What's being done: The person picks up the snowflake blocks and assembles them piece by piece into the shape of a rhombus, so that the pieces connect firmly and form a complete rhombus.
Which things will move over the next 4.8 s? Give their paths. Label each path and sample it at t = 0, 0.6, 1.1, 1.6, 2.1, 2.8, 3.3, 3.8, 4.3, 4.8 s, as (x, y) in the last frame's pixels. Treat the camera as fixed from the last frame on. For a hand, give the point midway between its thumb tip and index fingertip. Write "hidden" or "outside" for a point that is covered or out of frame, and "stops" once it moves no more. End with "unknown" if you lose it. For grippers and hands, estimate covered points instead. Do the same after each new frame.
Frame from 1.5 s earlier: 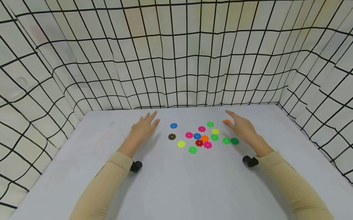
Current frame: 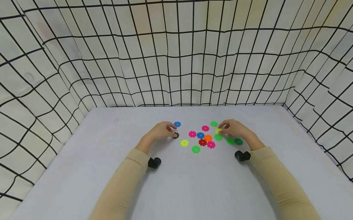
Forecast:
brown snowflake block: (176, 135) (176, 136) (176, 136) (175, 136) (173, 129) (181, 125) (188, 132) (191, 135) (191, 138) (191, 138)
yellow snowflake block: (219, 131) (219, 130) (219, 130) (220, 131) (219, 127) (210, 124) (203, 131) (202, 134) (199, 136) (197, 138)
left hand: (170, 132) (170, 136) (170, 136) (169, 134) (167, 127) (175, 124) (181, 131) (185, 134) stops
right hand: (212, 130) (212, 130) (212, 130) (213, 131) (213, 126) (204, 123) (198, 130) (197, 133) (196, 136) (194, 137)

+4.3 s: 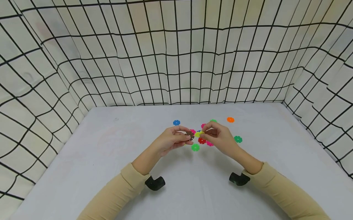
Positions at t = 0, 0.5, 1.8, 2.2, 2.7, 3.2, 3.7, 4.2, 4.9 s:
yellow snowflake block: (198, 134) (197, 136) (197, 135) (197, 135) (197, 135) (200, 135) (192, 132) stops
right hand: (195, 134) (193, 136) (194, 135) (194, 135) (194, 135) (196, 136) (199, 136) (204, 141) (204, 142)

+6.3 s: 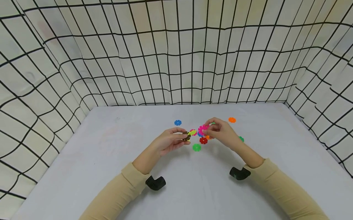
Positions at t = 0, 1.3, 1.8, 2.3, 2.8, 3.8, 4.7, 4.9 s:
pink snowflake block: (202, 130) (201, 129) (199, 128) (200, 128) (199, 130) (193, 128) stops
right hand: (197, 129) (194, 127) (192, 127) (193, 127) (192, 129) (197, 131) (197, 140) (197, 140)

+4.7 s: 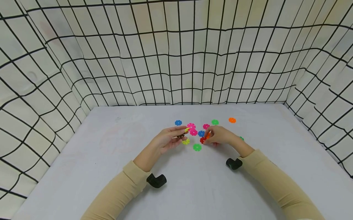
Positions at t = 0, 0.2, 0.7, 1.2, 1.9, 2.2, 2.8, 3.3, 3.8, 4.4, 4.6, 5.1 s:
yellow snowflake block: (186, 130) (187, 130) (187, 131) (186, 131) (188, 131) (189, 133) (191, 134) (192, 135) (192, 134) (187, 134) stops
pink snowflake block: (191, 126) (192, 127) (192, 127) (191, 127) (193, 128) (194, 130) (197, 132) (198, 132) (198, 132) (194, 132) stops
red snowflake block: (204, 141) (204, 141) (203, 141) (204, 141) (208, 130) (207, 128) (206, 128) (206, 127) (205, 128) (202, 131) stops
left hand: (178, 129) (179, 129) (179, 130) (179, 130) (180, 130) (180, 131) (182, 133) (183, 132) (184, 131) (189, 132) (190, 133) (191, 134)
right hand: (197, 140) (197, 140) (198, 141) (198, 140) (202, 130) (201, 128) (201, 127) (201, 127) (199, 130) (197, 132) stops

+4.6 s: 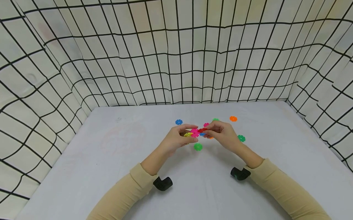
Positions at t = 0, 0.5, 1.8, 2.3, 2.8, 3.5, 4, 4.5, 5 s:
yellow snowflake block: (188, 134) (188, 135) (184, 133) (180, 132) (179, 131) (178, 131) (180, 131) (181, 132) (184, 134)
pink snowflake block: (195, 133) (195, 133) (190, 130) (187, 128) (185, 127) (184, 126) (186, 127) (187, 129) (190, 130)
red snowflake block: (202, 130) (203, 131) (196, 127) (192, 124) (190, 123) (189, 122) (191, 122) (192, 124) (195, 126)
light green snowflake block: (198, 147) (198, 147) (198, 147) (198, 147) (198, 146) (198, 146) (201, 139) (206, 133) (207, 126)
left hand: (190, 132) (192, 133) (183, 127) (179, 124) (178, 124) (177, 124) (178, 123) (179, 125) (182, 126)
right hand: (198, 132) (198, 133) (198, 131) (194, 143) (191, 146) (191, 145) (196, 138) (199, 131) (200, 125)

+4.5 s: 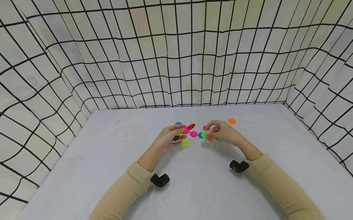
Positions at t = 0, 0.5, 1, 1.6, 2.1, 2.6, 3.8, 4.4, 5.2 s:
brown snowflake block: (176, 138) (179, 139) (180, 140) (181, 141) (181, 143) (180, 144) (179, 148) stops
yellow snowflake block: (181, 134) (183, 136) (184, 137) (185, 138) (186, 140) (185, 139) (184, 143) stops
pink snowflake block: (186, 131) (190, 133) (191, 134) (192, 135) (192, 136) (191, 136) (190, 140) stops
red snowflake block: (191, 126) (194, 128) (196, 129) (197, 131) (196, 131) (196, 131) (195, 134) (195, 135) (192, 134)
light green snowflake block: (205, 135) (206, 128) (205, 126) (204, 127) (202, 128) (201, 128) (198, 130) (198, 130) (195, 129)
left hand: (179, 127) (182, 129) (183, 130) (185, 131) (186, 131) (186, 131) (189, 134) (189, 134) (185, 133)
right hand: (198, 133) (199, 127) (198, 125) (196, 126) (194, 126) (194, 126) (192, 128) (192, 128) (199, 132)

